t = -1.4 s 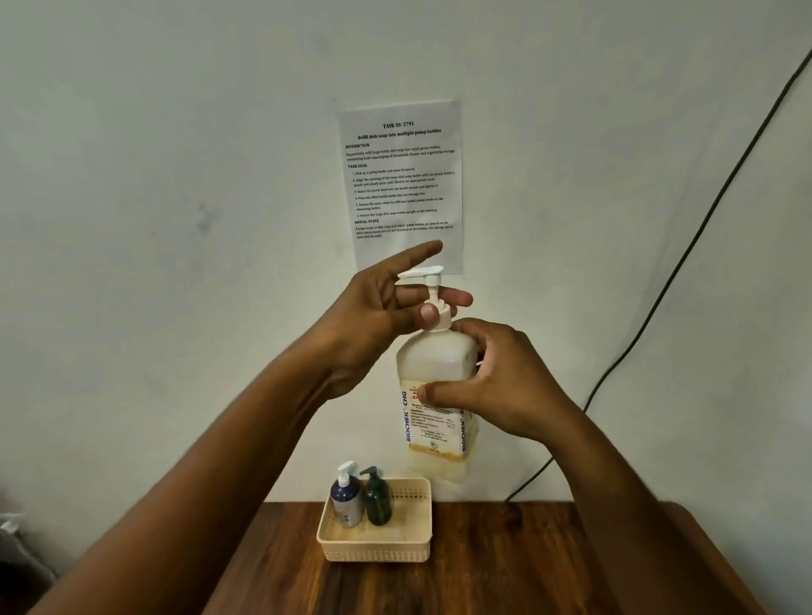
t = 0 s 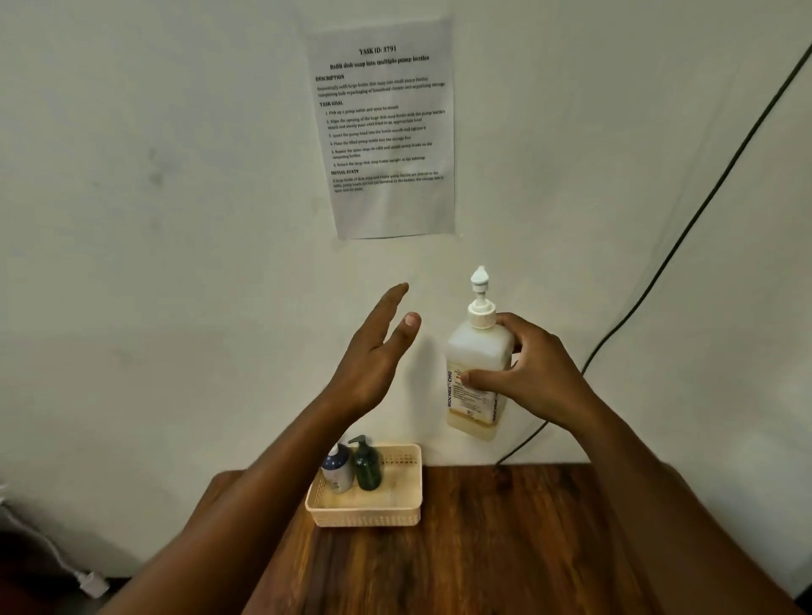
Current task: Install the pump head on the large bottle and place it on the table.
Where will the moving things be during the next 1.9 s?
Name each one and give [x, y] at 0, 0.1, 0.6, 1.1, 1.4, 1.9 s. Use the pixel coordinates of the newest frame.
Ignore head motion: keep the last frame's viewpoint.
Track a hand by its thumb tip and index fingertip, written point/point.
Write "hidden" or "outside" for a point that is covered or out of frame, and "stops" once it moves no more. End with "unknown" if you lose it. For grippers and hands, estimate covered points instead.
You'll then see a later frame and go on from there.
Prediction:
large translucent soap bottle: [478, 378] [479, 383] [478, 412] [474, 451] [474, 459] [472, 459]
white pump head: [481, 294] [483, 310] [480, 365] [475, 420] [476, 435] [474, 434]
left hand: [415, 311]/[406, 279] [419, 326]/[409, 293] [418, 382]/[409, 354] [429, 429]/[420, 400] [431, 443]/[423, 417] [430, 450]/[422, 426]
right hand: [462, 378]/[477, 323] [467, 389]/[477, 334] [470, 421]/[477, 377] [470, 462]/[477, 425] [470, 475]/[478, 438] [473, 473]/[481, 437]

